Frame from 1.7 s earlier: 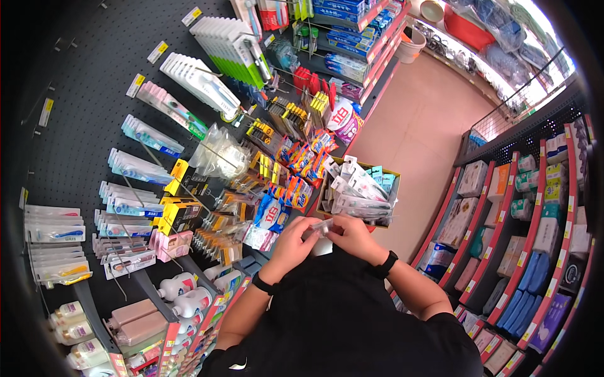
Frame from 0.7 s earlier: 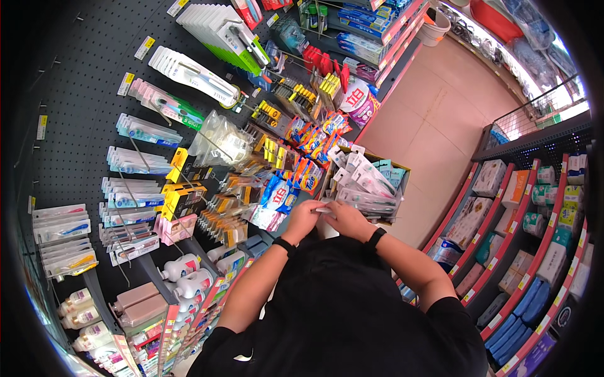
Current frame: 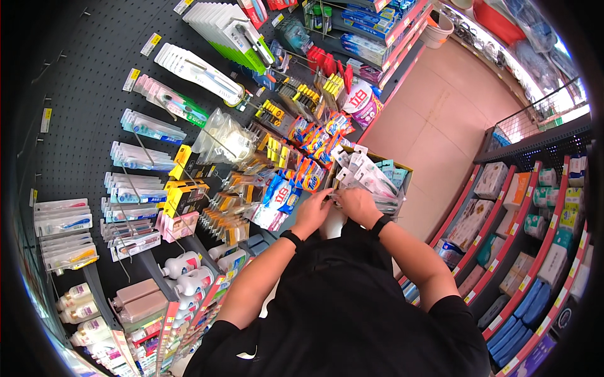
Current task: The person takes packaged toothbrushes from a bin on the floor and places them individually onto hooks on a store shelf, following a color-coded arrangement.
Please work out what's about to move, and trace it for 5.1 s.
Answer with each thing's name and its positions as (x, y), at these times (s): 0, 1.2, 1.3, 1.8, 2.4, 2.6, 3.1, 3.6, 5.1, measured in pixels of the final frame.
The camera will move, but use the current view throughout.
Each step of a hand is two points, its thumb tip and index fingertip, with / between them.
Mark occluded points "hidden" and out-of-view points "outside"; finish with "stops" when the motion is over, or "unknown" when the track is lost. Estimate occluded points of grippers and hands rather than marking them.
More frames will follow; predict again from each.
blue toothbrush in white pack: (64, 224) (64, 224) (64, 224) (64, 224) (64, 224) (64, 224) (64, 218) (67, 263) (305, 202)
left hand: (330, 198)/(332, 188) (317, 217)/(315, 209) (307, 221)/(307, 216) (209, 228)/(211, 218) (91, 248)/(79, 237) (87, 236)/(75, 230) (86, 225)/(79, 220) (84, 263)/(80, 255) (297, 226)/(296, 204)
right hand: (340, 200)/(342, 197) (333, 208)/(333, 201) (332, 207)/(332, 200) (251, 203)/(258, 205) (102, 223)/(103, 217) (83, 215)/(78, 200) (79, 218)/(77, 204) (81, 260)/(79, 251) (309, 211)/(309, 215)

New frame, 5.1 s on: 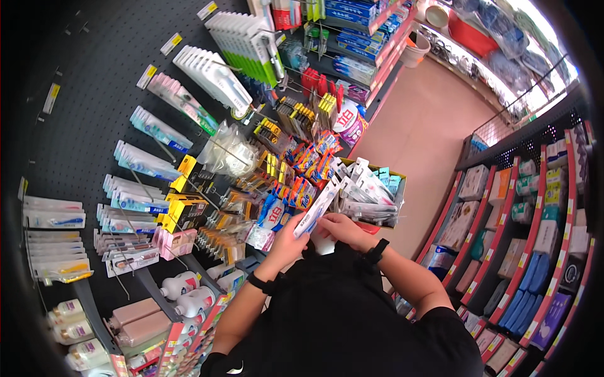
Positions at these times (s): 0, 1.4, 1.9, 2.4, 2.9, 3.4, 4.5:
blue toothbrush in white pack: (317, 207) (330, 205) (331, 205) hidden hidden hidden hidden
left hand: (309, 232)/(306, 212) (329, 216)/(327, 210) (326, 217)/(324, 212) (271, 226)/(277, 224) (143, 267)/(144, 253) (85, 245)/(69, 236) (82, 239)/(71, 230)
right hand: (318, 218)/(316, 223) (329, 217)/(329, 212) (335, 218)/(333, 213) (307, 217)/(306, 213) (164, 238)/(157, 237) (73, 211)/(65, 191) (69, 225)/(72, 220)

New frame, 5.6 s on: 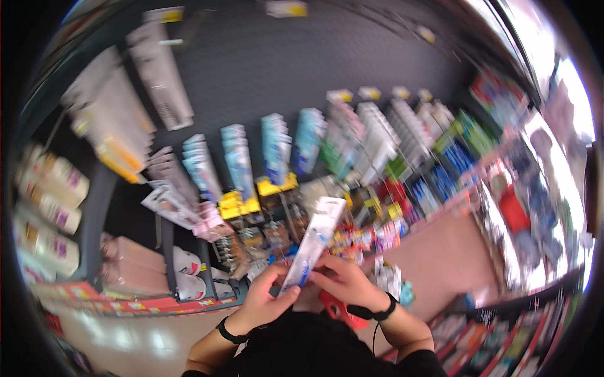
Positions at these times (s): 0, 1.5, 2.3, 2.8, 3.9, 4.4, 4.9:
blue toothbrush in white pack: (312, 245) (367, 283) (366, 288) hidden hidden hidden hidden
black toothbrush in white pack: (164, 83) (164, 83) (164, 83) (164, 83) (164, 83) (171, 77) (164, 100)
left hand: (298, 286)/(294, 273) (354, 289)/(356, 280) (357, 290)/(356, 284) (347, 293)/(345, 285) (194, 166)/(172, 129) (182, 115)/(162, 106) (173, 118)/(174, 110)
right hand: (312, 275)/(310, 267) (355, 295)/(351, 290) (359, 297)/(359, 285) (357, 298)/(361, 288) (217, 158)/(213, 148) (178, 95)/(194, 74) (169, 104)/(175, 103)

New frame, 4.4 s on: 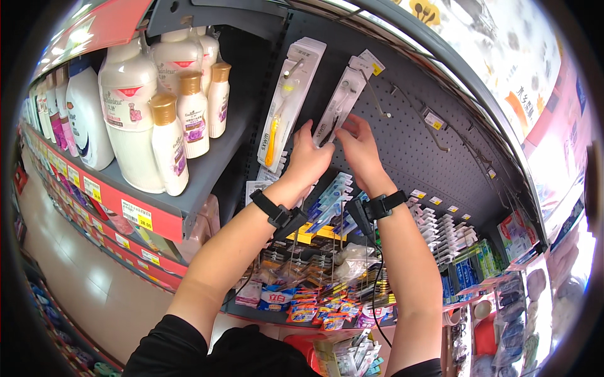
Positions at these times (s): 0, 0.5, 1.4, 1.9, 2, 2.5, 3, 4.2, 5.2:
black toothbrush in white pack: (338, 107) (349, 129) (343, 273) (343, 334) (345, 337) (349, 340) (349, 340) (339, 345) hidden
left hand: (328, 140)/(308, 118) (347, 147)/(345, 140) (344, 316)/(352, 296) (334, 351)/(344, 337) (338, 351)/(344, 340) (347, 342)/(347, 340) (351, 340)/(349, 333) (332, 333)/(333, 331) (344, 175)/(339, 150)
right hand: (338, 125)/(347, 116) (350, 135)/(345, 134) (354, 310)/(357, 299) (342, 342)/(337, 339) (342, 344)/(334, 343) (349, 344)/(345, 340) (350, 344)/(346, 339) (338, 352)/(340, 347) (375, 205)/(373, 192)

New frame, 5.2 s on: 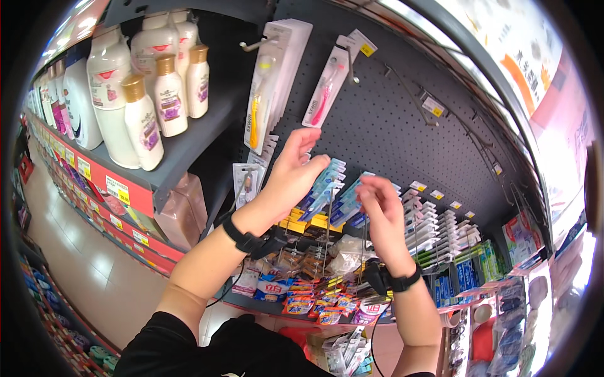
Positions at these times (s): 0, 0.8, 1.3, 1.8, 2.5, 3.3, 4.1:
pink toothbrush in white pack: (327, 85) (335, 90) (324, 148) (305, 283) (362, 349) (362, 342) (348, 331)
left hand: (327, 158)/(325, 133) (326, 120)/(318, 109) (310, 190)/(320, 176) (298, 310)/(307, 297) (348, 352)/(356, 342) (347, 346)/(353, 337) (343, 332)/(340, 329)
right hand: (362, 193)/(361, 179) (336, 114)/(336, 108) (316, 186)/(322, 168) (319, 313)/(326, 305) (346, 354)/(344, 354) (343, 353)/(352, 344) (335, 335)/(338, 328)

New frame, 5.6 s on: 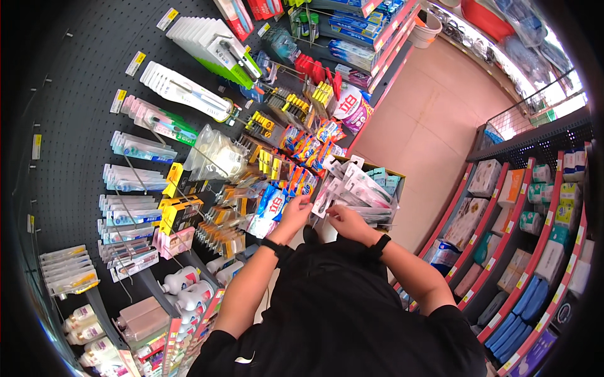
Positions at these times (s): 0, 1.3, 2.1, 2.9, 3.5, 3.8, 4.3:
yellow toothbrush in white pack: (73, 283) (73, 283) (73, 287) (90, 321) (194, 274) (280, 251) (327, 220)
left hand: (312, 202)/(309, 195) (101, 299)/(89, 298) (101, 285)/(90, 285) (135, 319)/(119, 323) (217, 291)/(201, 279) (275, 270)/(270, 247) (317, 243)/(317, 227)
right hand: (330, 217)/(329, 210) (120, 282)/(112, 282) (90, 280)/(85, 272) (122, 320)/(115, 317) (223, 277)/(217, 266) (287, 256)/(286, 254) (323, 237)/(323, 232)

